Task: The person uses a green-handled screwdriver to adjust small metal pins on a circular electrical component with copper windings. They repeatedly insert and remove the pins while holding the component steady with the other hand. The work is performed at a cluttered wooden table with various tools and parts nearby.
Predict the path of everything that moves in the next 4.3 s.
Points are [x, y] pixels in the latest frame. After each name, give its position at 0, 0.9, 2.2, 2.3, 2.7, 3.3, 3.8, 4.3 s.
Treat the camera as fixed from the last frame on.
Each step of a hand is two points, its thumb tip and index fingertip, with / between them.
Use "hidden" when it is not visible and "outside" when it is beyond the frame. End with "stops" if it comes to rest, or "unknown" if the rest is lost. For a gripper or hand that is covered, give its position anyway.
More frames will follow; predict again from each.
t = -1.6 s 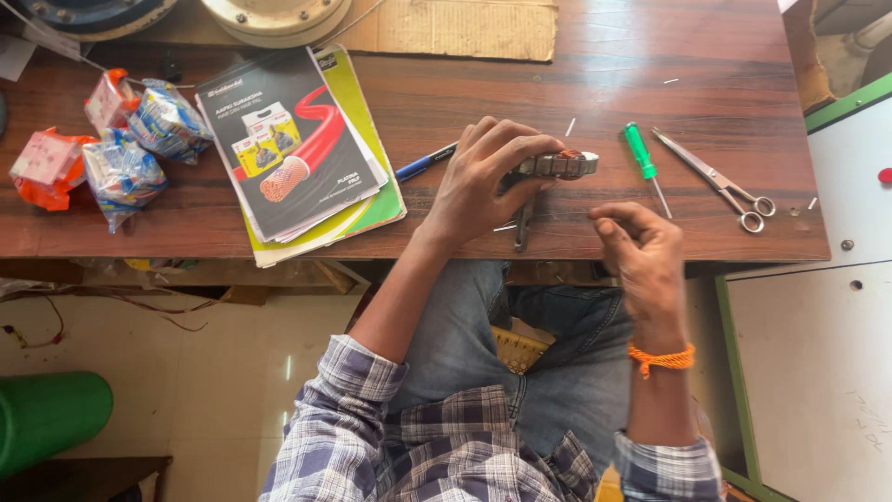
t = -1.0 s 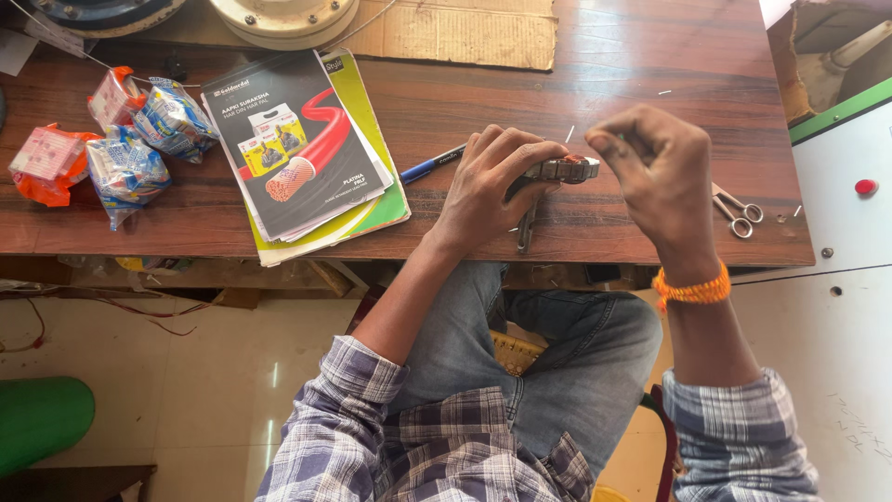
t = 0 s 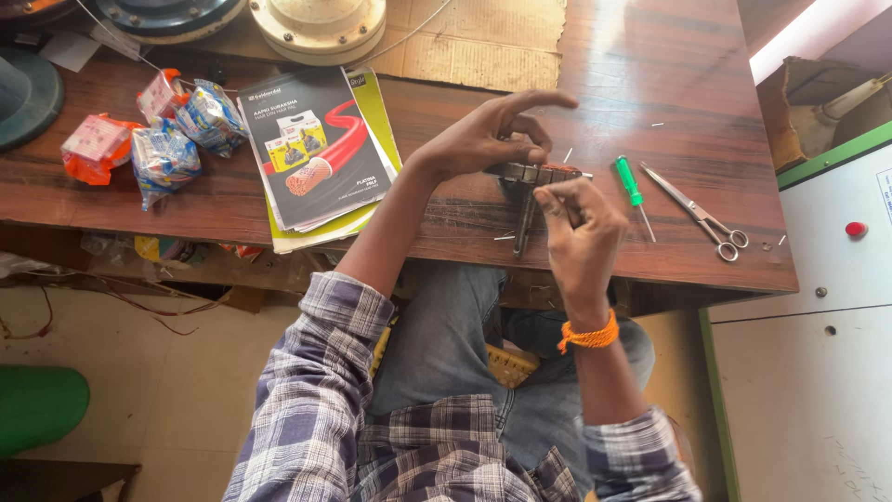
round metal stator with copper windings and shaft: [538, 174] [544, 180] [536, 176] [539, 178] [545, 180] [544, 185] [553, 187] [553, 188]
left hand: [581, 157]/[621, 86] [560, 195]/[569, 153] [564, 165]/[605, 76] [561, 164]/[601, 102] [564, 197]/[570, 156] [558, 206]/[561, 163] [568, 204]/[563, 167] [569, 202]/[564, 164]
right hand: [534, 186]/[541, 192] [599, 207]/[603, 206] [538, 197]/[547, 198] [534, 212]/[543, 214] [594, 197]/[596, 200] [593, 180]/[596, 179] [602, 216]/[605, 216] [579, 152]/[583, 151]

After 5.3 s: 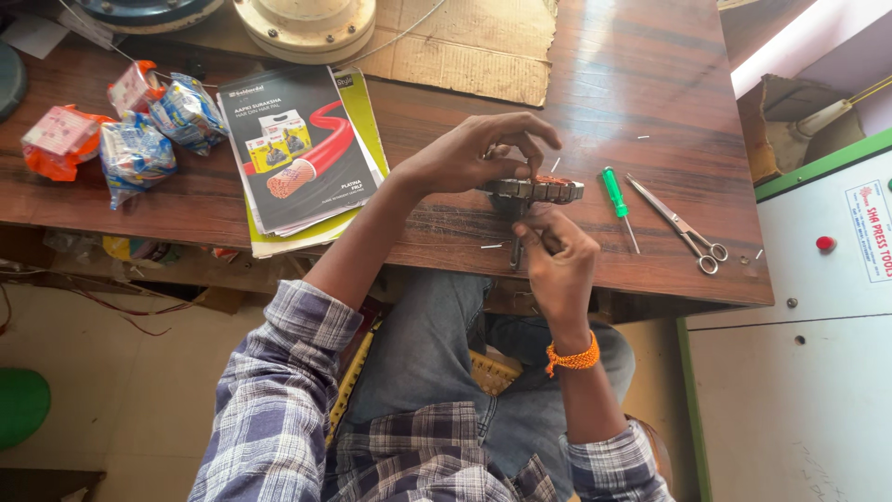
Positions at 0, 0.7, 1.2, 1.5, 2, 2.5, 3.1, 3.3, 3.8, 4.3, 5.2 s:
left hand: [554, 171]/[598, 115] [544, 211]/[562, 172] [543, 211]/[562, 172] [545, 210]/[562, 170] [565, 178]/[550, 131] [578, 179]/[604, 50] [555, 206]/[580, 146] [557, 209]/[569, 164] [566, 209]/[570, 164] [581, 172]/[587, 48] [562, 209]/[574, 168]
right hand: [523, 226]/[527, 232] [577, 184]/[584, 187] [576, 180]/[582, 176] [581, 184]/[587, 182] [561, 154]/[567, 145] [548, 169]/[555, 166] [546, 230]/[549, 236] [585, 208]/[591, 214] [569, 166]/[577, 168] [550, 146]/[564, 147] [593, 226]/[596, 230]

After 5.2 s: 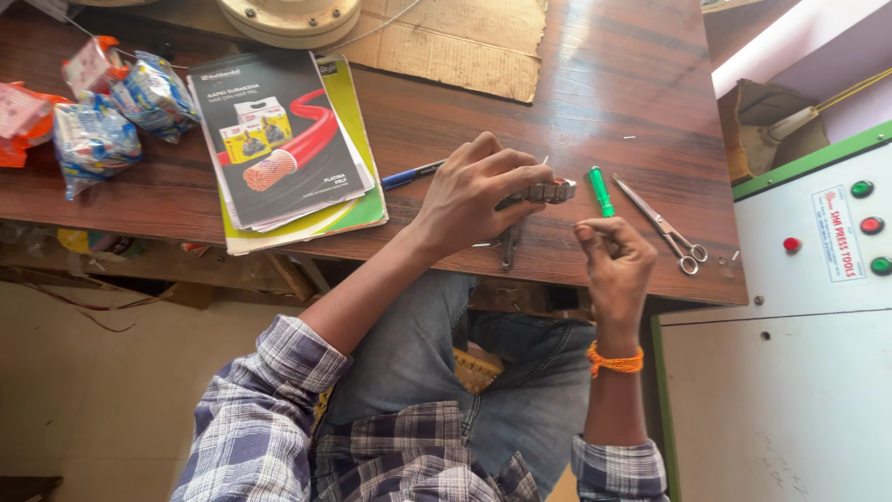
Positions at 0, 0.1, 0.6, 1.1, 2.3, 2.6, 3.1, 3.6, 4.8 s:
round metal stator with copper windings and shaft: [530, 192] [530, 192] [528, 193] [523, 190] [528, 192] [526, 192] [521, 189] [510, 190] [529, 198]
left hand: [548, 208]/[562, 167] [547, 207]/[560, 170] [549, 207]/[558, 163] [569, 156]/[543, 87] [552, 209]/[566, 162] [550, 207]/[562, 163] [565, 162]/[549, 63] [548, 173]/[582, 47] [549, 215]/[557, 174]
right hand: [577, 225]/[579, 229] [595, 215]/[596, 217] [563, 154]/[568, 154] [538, 140]/[546, 137] [576, 223]/[578, 231] [573, 181]/[580, 185] [544, 145]/[547, 143] [523, 187]/[536, 189] [591, 177]/[604, 183]

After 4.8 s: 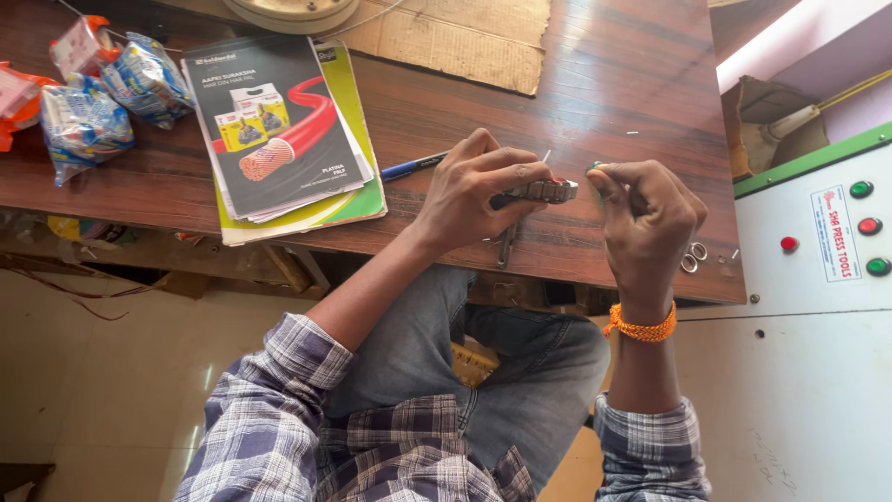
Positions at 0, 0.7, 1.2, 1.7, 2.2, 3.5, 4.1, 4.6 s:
left hand: [550, 208]/[559, 167] [586, 165]/[576, 40] [548, 176]/[602, 68] [542, 208]/[573, 157] [536, 202]/[557, 167] [563, 177]/[623, 44] [562, 207]/[567, 162] [563, 201]/[559, 161]
right hand: [594, 171]/[607, 177] [547, 128]/[567, 131] [529, 200]/[539, 204] [544, 236]/[549, 246] [578, 166]/[588, 163] [518, 209]/[522, 212] [585, 210]/[587, 216] [580, 158]/[594, 167]

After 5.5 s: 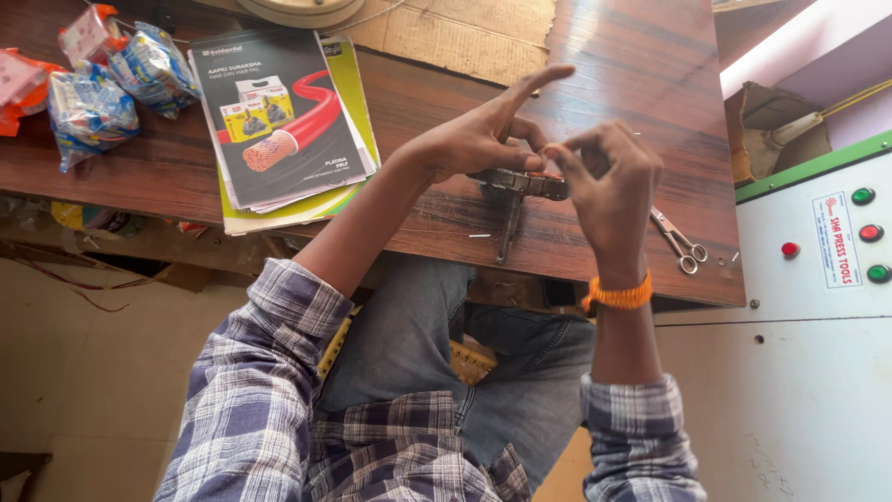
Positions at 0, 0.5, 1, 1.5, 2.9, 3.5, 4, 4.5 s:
round metal stator with copper windings and shaft: [523, 183] [527, 182] [534, 189] [537, 189] [525, 183] [537, 189] stops
left hand: [583, 180]/[617, 44] [555, 170]/[591, 105] [564, 203]/[574, 165] [567, 204]/[568, 162] [570, 189]/[628, 72] [565, 208]/[583, 165] [566, 203]/[578, 162] [556, 208]/[562, 168]
right hand: [546, 146]/[562, 149] [520, 215]/[527, 221] [592, 192]/[602, 193] [572, 163]/[585, 167] [530, 200]/[540, 204] [575, 222]/[572, 218] [578, 165]/[589, 164] [580, 158]/[591, 160]

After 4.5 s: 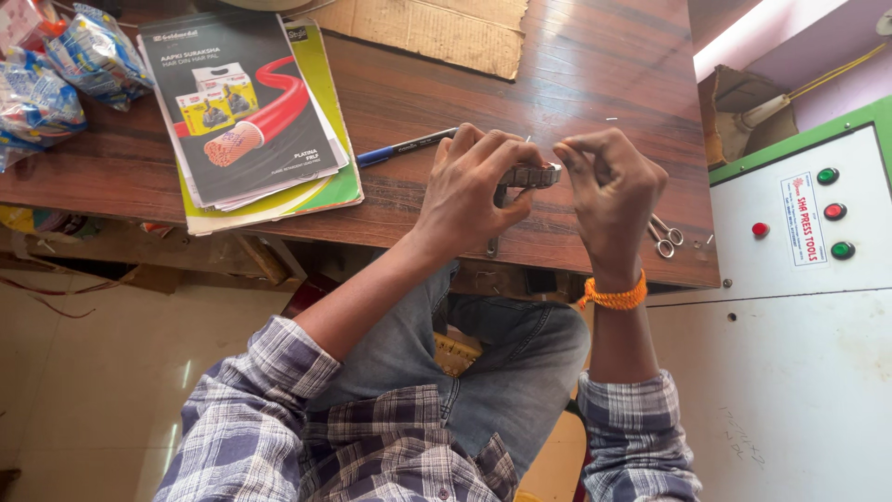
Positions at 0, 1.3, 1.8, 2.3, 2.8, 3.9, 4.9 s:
round metal stator with copper windings and shaft: [517, 176] [516, 177] [514, 176] [512, 178] [503, 174] [494, 173] [503, 184]
left hand: [533, 194]/[539, 152] [541, 199]/[563, 147] [537, 192]/[549, 148] [527, 196]/[537, 154] [554, 147]/[548, 50] [520, 156]/[563, 53] [515, 201]/[527, 161]
right hand: [556, 142]/[567, 144] [540, 227]/[541, 237] [566, 152]/[573, 159] [563, 147]/[568, 157] [534, 122]/[538, 125] [481, 203]/[485, 204] [540, 165]/[545, 166]

